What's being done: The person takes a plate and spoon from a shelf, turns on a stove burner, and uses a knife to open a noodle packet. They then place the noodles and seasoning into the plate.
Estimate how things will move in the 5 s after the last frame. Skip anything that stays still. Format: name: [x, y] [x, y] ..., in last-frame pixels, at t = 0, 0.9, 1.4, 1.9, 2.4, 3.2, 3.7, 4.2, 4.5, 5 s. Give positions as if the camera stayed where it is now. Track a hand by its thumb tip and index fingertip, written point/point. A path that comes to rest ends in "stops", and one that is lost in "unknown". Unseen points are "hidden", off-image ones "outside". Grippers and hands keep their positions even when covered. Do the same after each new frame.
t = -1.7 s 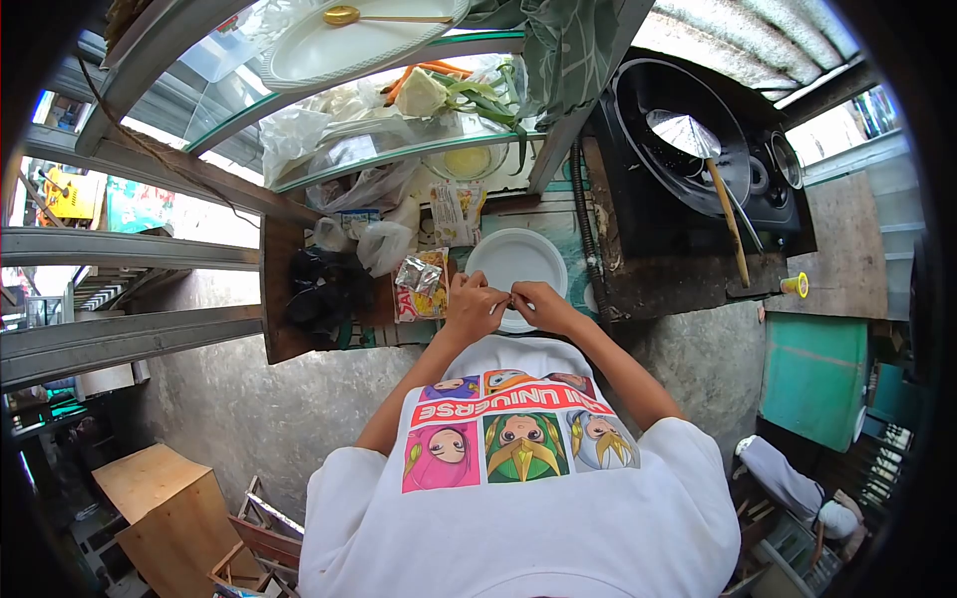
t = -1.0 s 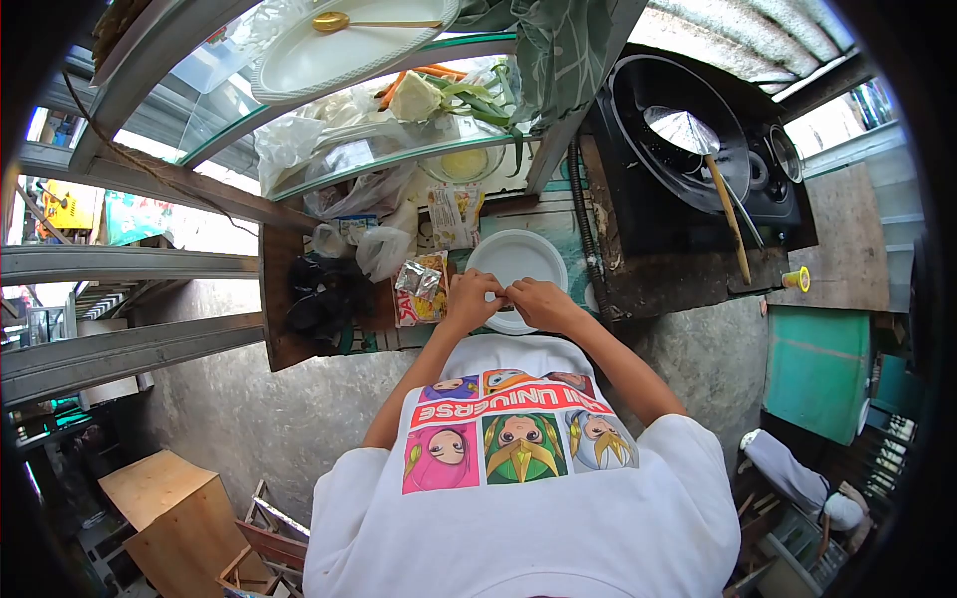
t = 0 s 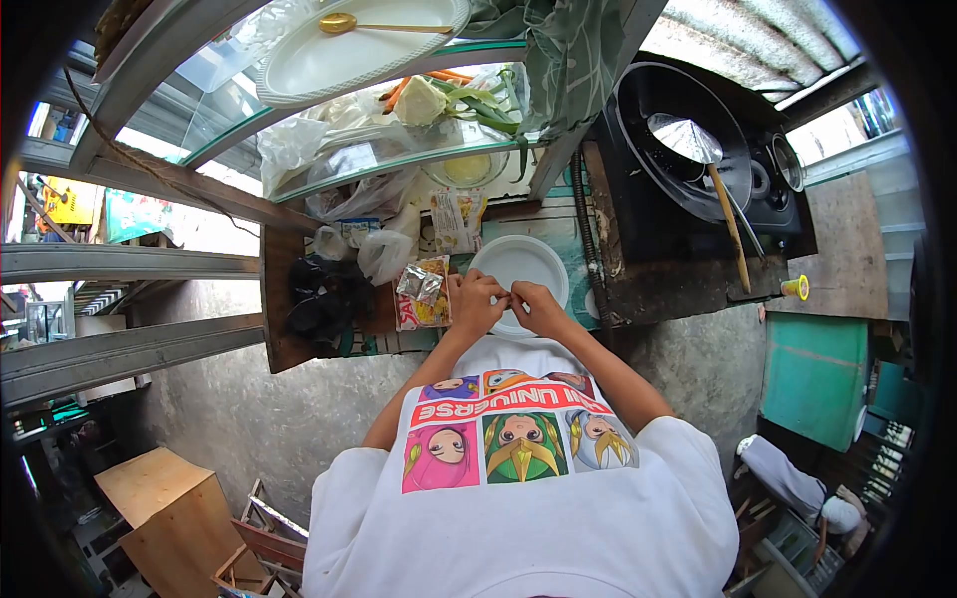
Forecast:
left hand: [506, 300]/[504, 298] [514, 296]/[508, 296] [507, 295]/[507, 285] [501, 287]/[490, 271] [504, 288]/[496, 284] [513, 297]/[511, 300] stops
right hand: [515, 301]/[518, 300] [526, 279]/[529, 284] [526, 272]/[528, 280] [527, 276]/[525, 284] [526, 290]/[524, 295] stops

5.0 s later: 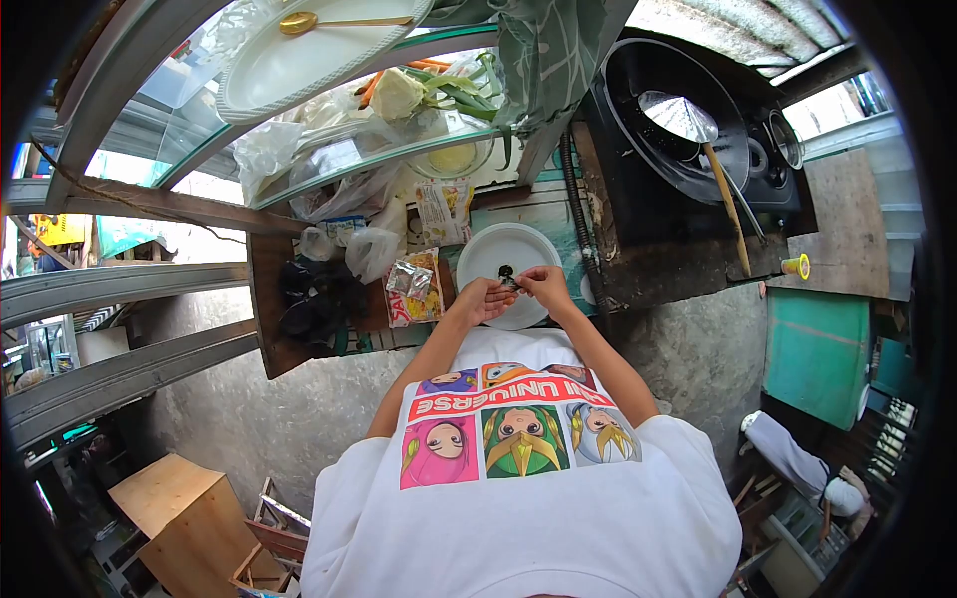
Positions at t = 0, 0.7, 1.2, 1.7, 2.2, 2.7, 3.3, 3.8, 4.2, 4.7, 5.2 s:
right hand: [517, 278]/[518, 280] [517, 277]/[517, 277] [519, 275]/[520, 275] [518, 286]/[518, 286] [514, 289]/[515, 290] [509, 286]/[514, 289] [505, 275]/[508, 277] [503, 276]/[503, 280] [499, 272]/[498, 276] [509, 285]/[510, 287] [508, 279]/[516, 280]

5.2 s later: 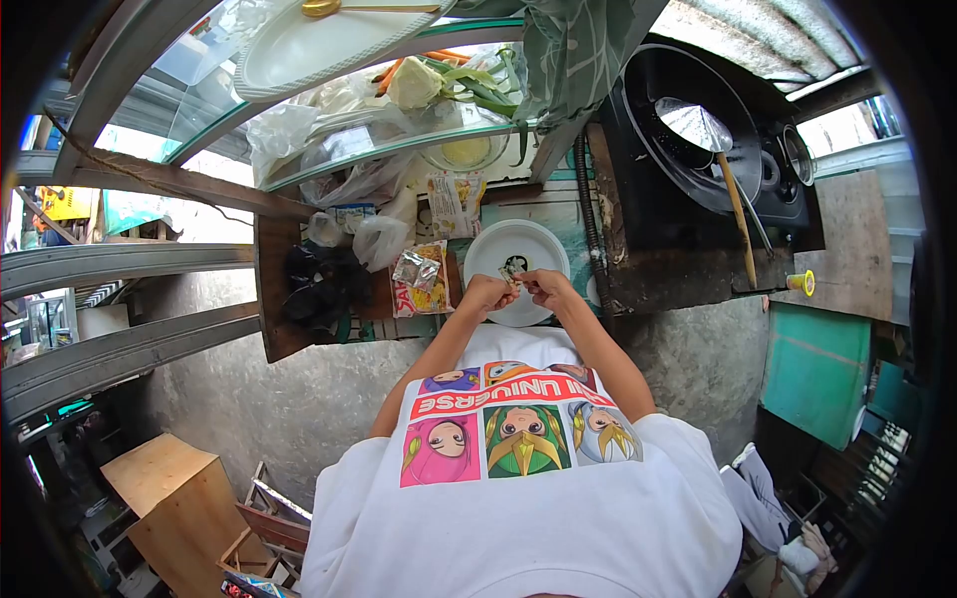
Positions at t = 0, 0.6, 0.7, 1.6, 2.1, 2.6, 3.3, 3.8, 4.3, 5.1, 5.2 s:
right hand: [515, 276]/[523, 277] [509, 282]/[517, 284] [510, 279]/[518, 280] [505, 274]/[499, 275] [508, 271]/[505, 274] [520, 275]/[520, 279] [508, 275]/[502, 275] [502, 272]/[496, 274] [507, 268]/[499, 272] [515, 281]/[515, 284] [514, 280]/[516, 283]

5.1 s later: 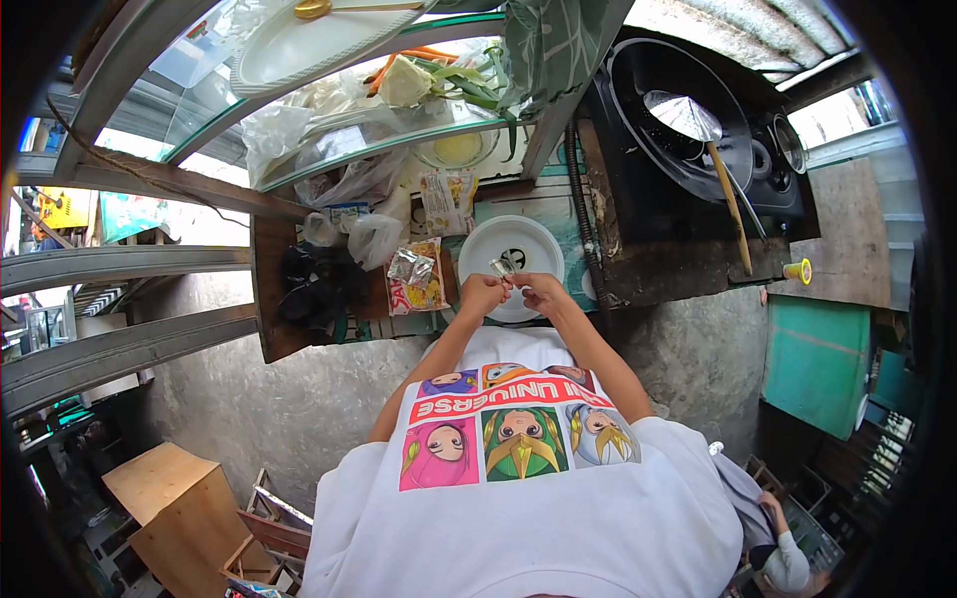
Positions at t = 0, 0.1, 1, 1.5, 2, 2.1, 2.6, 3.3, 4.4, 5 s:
left hand: [507, 287]/[508, 291] [509, 287]/[508, 293] [506, 286]/[505, 289] [502, 285]/[499, 284] [494, 261]/[502, 265] [502, 266]/[504, 269] [507, 270]/[509, 280] [508, 270]/[515, 277] [503, 283]/[509, 290] [503, 285]/[509, 291]

